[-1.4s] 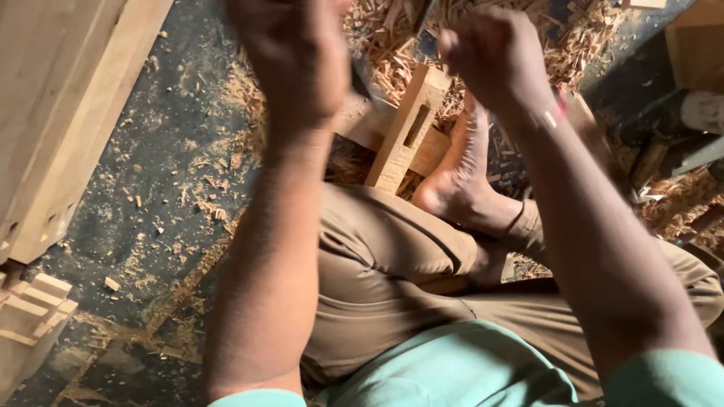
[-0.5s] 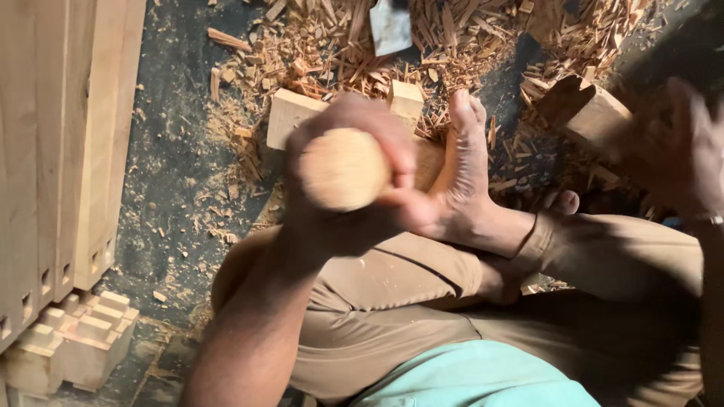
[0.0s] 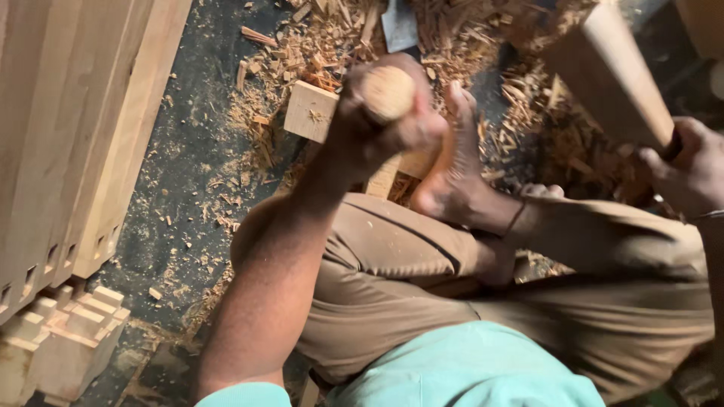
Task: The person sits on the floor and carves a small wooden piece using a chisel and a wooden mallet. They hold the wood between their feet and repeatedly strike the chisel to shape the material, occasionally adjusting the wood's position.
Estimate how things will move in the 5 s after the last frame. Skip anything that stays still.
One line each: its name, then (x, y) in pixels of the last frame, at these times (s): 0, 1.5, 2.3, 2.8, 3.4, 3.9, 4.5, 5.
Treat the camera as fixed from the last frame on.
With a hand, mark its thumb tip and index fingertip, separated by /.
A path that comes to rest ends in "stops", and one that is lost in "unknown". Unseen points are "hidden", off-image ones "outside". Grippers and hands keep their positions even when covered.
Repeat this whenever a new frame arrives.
skew chisel with pointed blade: (387, 99) (467, 87) (426, 95) (268, 31) hidden hidden (314, 65) (314, 65)
wide chisel with round wooden handle: (398, 23) (398, 23) (398, 23) (398, 23) (398, 23) (363, 58) hidden (336, 228)
tapered wooden mallet: (617, 85) (708, 349) (566, 319) (571, 142) (544, 202) stops
left hand: (431, 124)/(416, 114) (502, 100)/(482, 83) (464, 123)/(454, 82) outside unknown
right hand: (623, 150)/(651, 138) (610, 236)/outside (567, 247)/(632, 173) (546, 185)/(584, 127) (454, 10)/(463, 10) unknown

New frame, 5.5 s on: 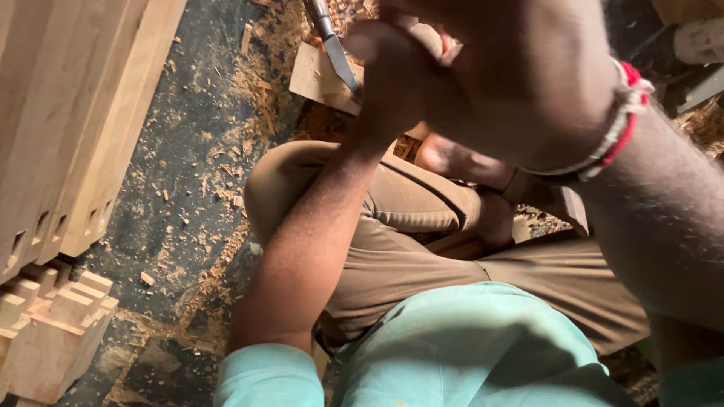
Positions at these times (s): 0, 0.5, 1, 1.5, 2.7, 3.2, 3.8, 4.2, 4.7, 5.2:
wide chisel with round wooden handle: (425, 43) (403, 37) (378, 30) (351, 22) hidden hidden (433, 64) (452, 45) (435, 28) (416, 8)
tapered wooden mallet: (569, 203) (569, 203) (569, 203) (569, 203) (569, 203) (569, 203) (569, 203) (551, 104) (498, 87) (623, 83)
left hand: (447, 58)/(441, 37) (453, 54)/(440, 37) (479, 47)/(461, 29) (459, 6)/outside (488, 47)/(456, 41) (492, 53)/(460, 49) (497, 72)/(475, 58) (505, 59)/(494, 5) (502, 72)/(484, 21) (495, 18)/outside
right hand: (385, 59)/(393, 33) (316, 100)/(352, 52) (329, 102)/(350, 61) (439, 100)/(443, 29) (339, 89)/(361, 38) (347, 92)/(348, 40) (538, 61)/(561, 2) (542, 135)/(568, 97) (574, 186)/(600, 96) (586, 248)/(633, 174)

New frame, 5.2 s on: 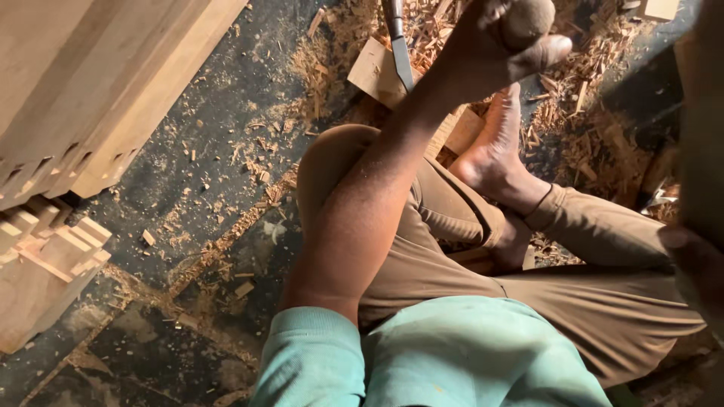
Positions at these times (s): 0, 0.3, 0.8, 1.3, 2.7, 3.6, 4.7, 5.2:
wide chisel with round wooden handle: (524, 25) (533, 62) (510, 74) hidden (520, 63) hidden (530, 185) (528, 179)
tapered wooden mallet: (701, 124) (680, 136) (632, 130) (595, 107) (638, 136) (588, 148) (586, 184) (586, 184)
left hand: (556, 56)/outside (560, 92)/(551, 37) (544, 93)/(536, 50) (543, 85)/(535, 48) (539, 88)/(530, 66) outside/(464, 24) (314, 279)/(311, 267) (310, 243)/(308, 237)
right hand: (610, 276)/(665, 215) (598, 259)/(654, 194) (586, 215)/(642, 146) (573, 222)/(622, 157) (587, 209)/(636, 143) (579, 213)/(632, 156) (517, 201)/(514, 201) (516, 198)/(511, 196)

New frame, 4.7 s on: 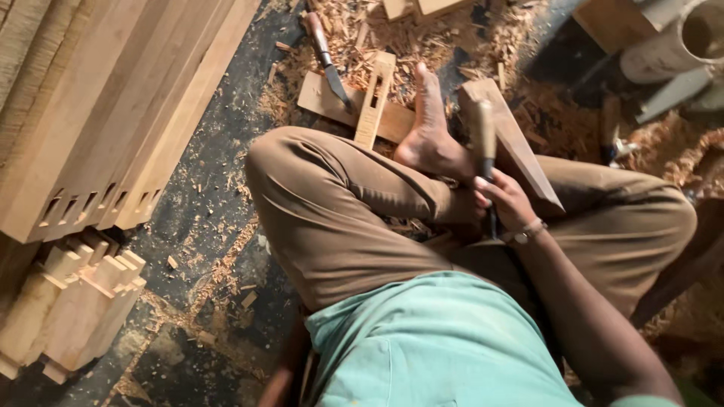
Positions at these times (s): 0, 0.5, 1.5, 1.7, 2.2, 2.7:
wide chisel with round wooden handle: (486, 164) (480, 158) (485, 156) (439, 97) (469, 83) (476, 97)
tapered wooden mallet: (511, 141) (511, 141) (511, 141) (511, 141) (522, 143) (557, 142)
left hand: (325, 300)/(322, 290) (315, 264)/(314, 260) (210, 199)/(223, 191) (351, 124)/(340, 60) (475, 105)/(464, 76) (486, 110)/(475, 102)
right hand: (479, 181)/(478, 183) (473, 177)/(471, 178) (474, 188)/(476, 167) (439, 138)/(446, 112) (513, 202)/(554, 150) (547, 194)/(560, 158)

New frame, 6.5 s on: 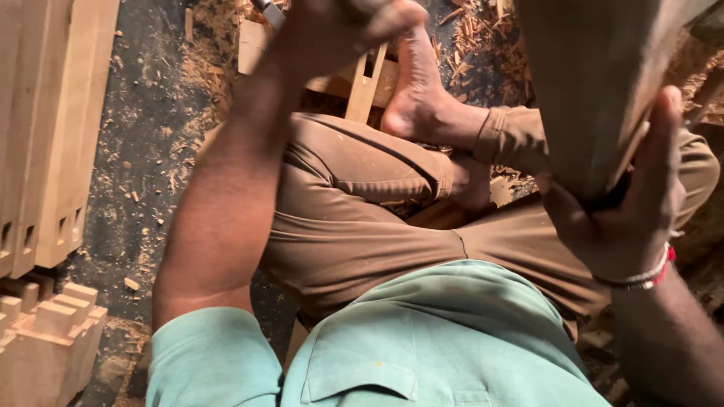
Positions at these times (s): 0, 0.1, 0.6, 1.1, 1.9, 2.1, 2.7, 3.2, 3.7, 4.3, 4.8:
wide chisel with round wooden handle: (364, 7) (405, 16) (422, 43) outside (427, 42) (445, 50) (439, 42) (433, 36) (433, 51) (433, 66) (389, 56)
tapered wooden mallet: (600, 90) (599, 93) (543, 62) (496, 53) (470, 20) stops
left hand: (418, 37)/(407, 16) (438, 47)/(422, 14) (434, 53)/(422, 35) (398, 14)/(372, 7) (458, 61)/(440, 39) (467, 59)/(460, 36) (444, 71)/(440, 45) (463, 53)/(455, 28) (448, 84)/(466, 49) (425, 72)/(445, 50) (384, 19)/(417, 2)
right hand: (559, 188)/(678, 118) (561, 199)/(692, 127) (530, 161)/(605, 85) (510, 153)/(547, 73) outside outside (310, 49)/outside (429, 63)/outside (332, 50)/outside (333, 66)/outside (285, 39)/outside

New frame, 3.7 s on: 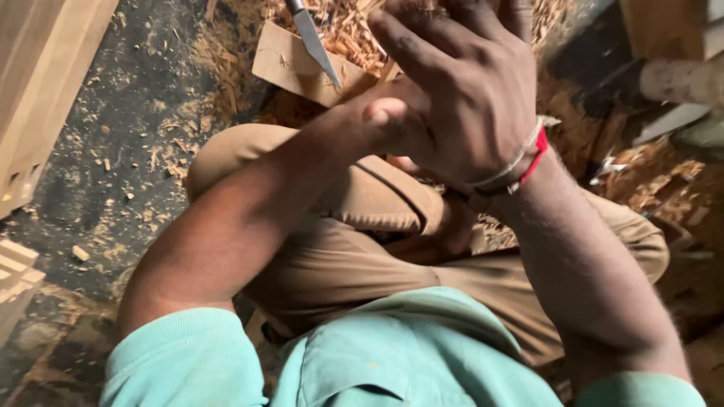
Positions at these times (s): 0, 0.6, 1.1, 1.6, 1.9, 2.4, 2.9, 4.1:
wide chisel with round wooden handle: (457, 112) (452, 122) (419, 113) (363, 98) (361, 91) (399, 63) (441, 54) hidden
left hand: (463, 145)/(487, 119) (444, 126)/(466, 109) (424, 79)/(455, 64) (428, 97)/(380, 45) (431, 108)/(388, 78) (469, 67)/(443, 38) (494, 64)/(457, 55) (481, 62)/(454, 53)
right hand: (377, 113)/(385, 11) (383, 147)/(386, 22) (332, 86)/outside (550, 114)/(540, 107) (531, 132)/(522, 129) (585, 94)/(568, 87) (534, 37)/(522, 13) (354, 48)/outside

